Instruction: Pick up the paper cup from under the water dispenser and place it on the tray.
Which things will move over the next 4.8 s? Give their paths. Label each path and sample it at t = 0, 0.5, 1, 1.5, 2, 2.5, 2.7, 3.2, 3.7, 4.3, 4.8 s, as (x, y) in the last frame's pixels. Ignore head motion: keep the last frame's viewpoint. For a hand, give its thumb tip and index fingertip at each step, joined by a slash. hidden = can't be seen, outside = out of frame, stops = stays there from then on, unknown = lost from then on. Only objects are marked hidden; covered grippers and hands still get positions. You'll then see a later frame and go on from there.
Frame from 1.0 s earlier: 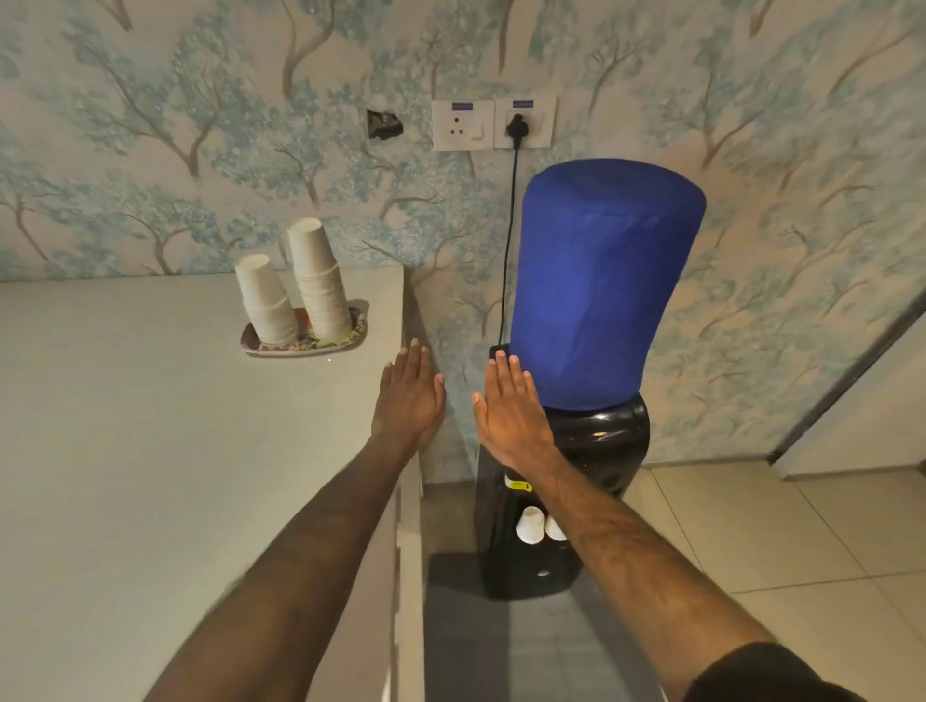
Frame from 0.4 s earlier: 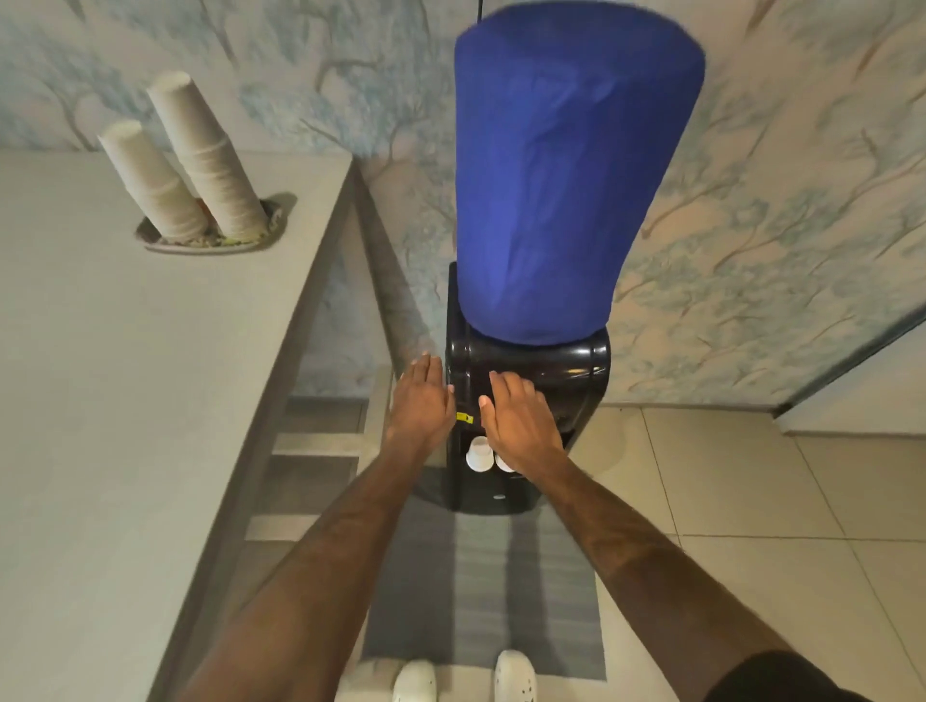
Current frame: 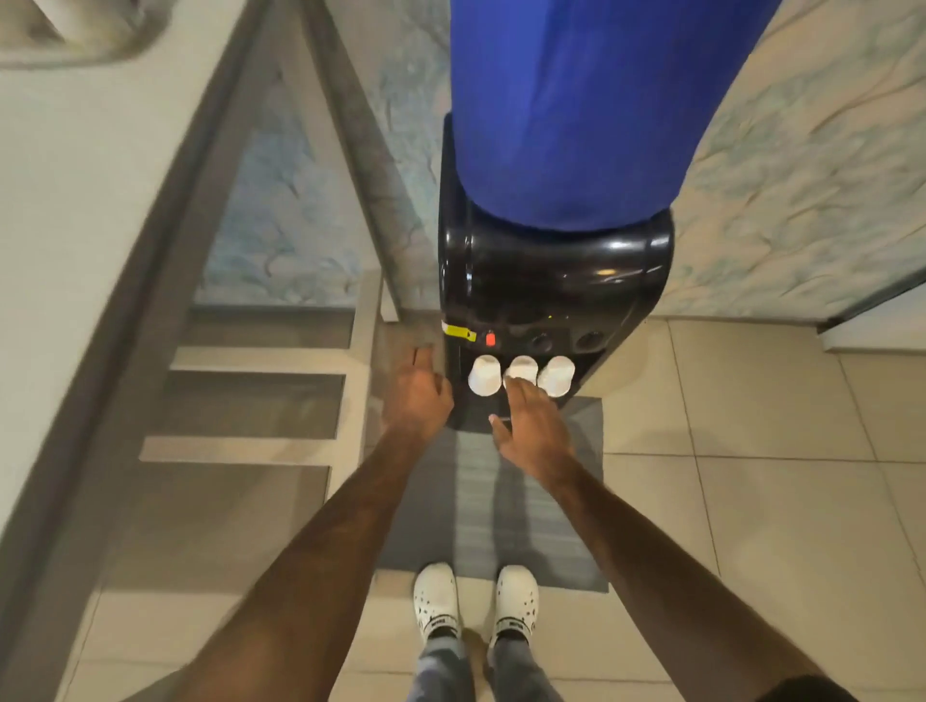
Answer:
white paper cup: (485, 375) (485, 375) (475, 373) (468, 383) (453, 387) (438, 395) (441, 397) (472, 393) hidden hidden hidden
white paper cup: (522, 372) (522, 372) (522, 372) (522, 372) (520, 374) (513, 376) (507, 383) (479, 395) (473, 397) (469, 394) (486, 380)
left hand: (439, 377)/(429, 347) (448, 409)/(438, 385) (447, 409)/(437, 385) (446, 370)/(449, 371) (436, 380)/(426, 372) (418, 390)/(409, 379) (425, 392)/(414, 383) (468, 381)/(463, 376) (465, 389)/(452, 379) (460, 384)/(445, 374) (476, 369)/(457, 354)
right hand: (494, 419)/(510, 382) (477, 394)/(495, 359) (478, 383)/(487, 355) (483, 381)/(495, 362) (508, 378)/(535, 364) (512, 376)/(533, 365) (516, 378)/(533, 367) (502, 390)/(506, 375) (540, 376)/(581, 364) (547, 380)/(571, 368) (564, 388)/(574, 373)

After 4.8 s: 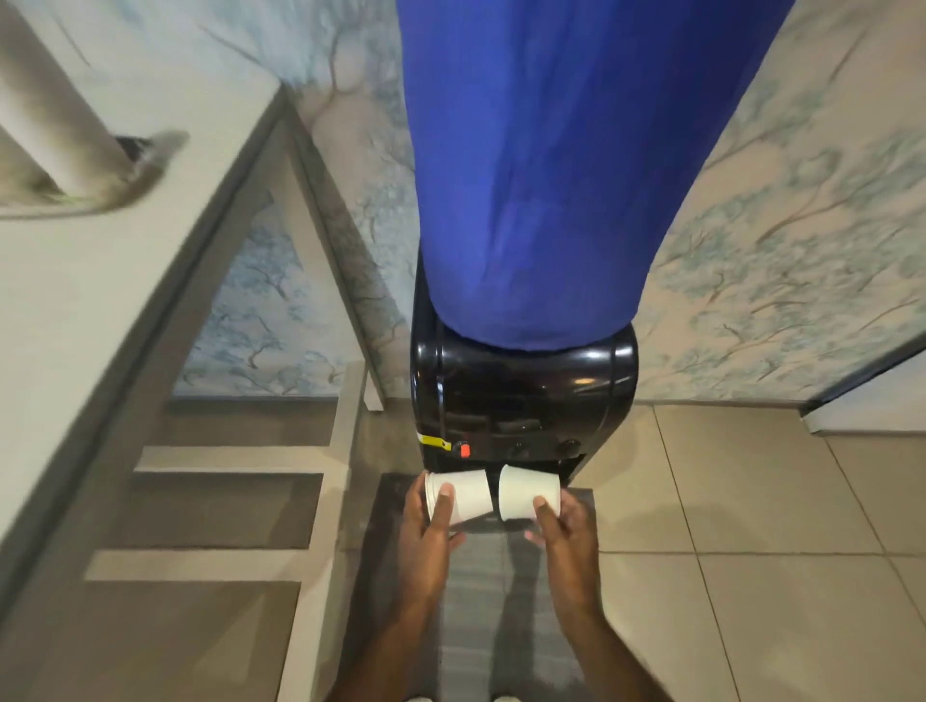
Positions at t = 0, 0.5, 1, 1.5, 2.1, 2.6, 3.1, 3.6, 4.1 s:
white paper cup: (462, 495) (441, 467) hidden hidden hidden hidden hidden hidden hidden
white paper cup: (528, 492) (519, 470) (435, 422) (296, 369) outside outside outside outside outside
left hand: (447, 492)/(429, 473) (417, 456)/(408, 429) (373, 400)/(391, 374) (199, 361)/(259, 330) outside outside outside outside outside
right hand: (538, 509)/(549, 490) (533, 487)/(543, 462) (454, 442)/(470, 401) (277, 395)/(371, 326) outside outside outside outside outside

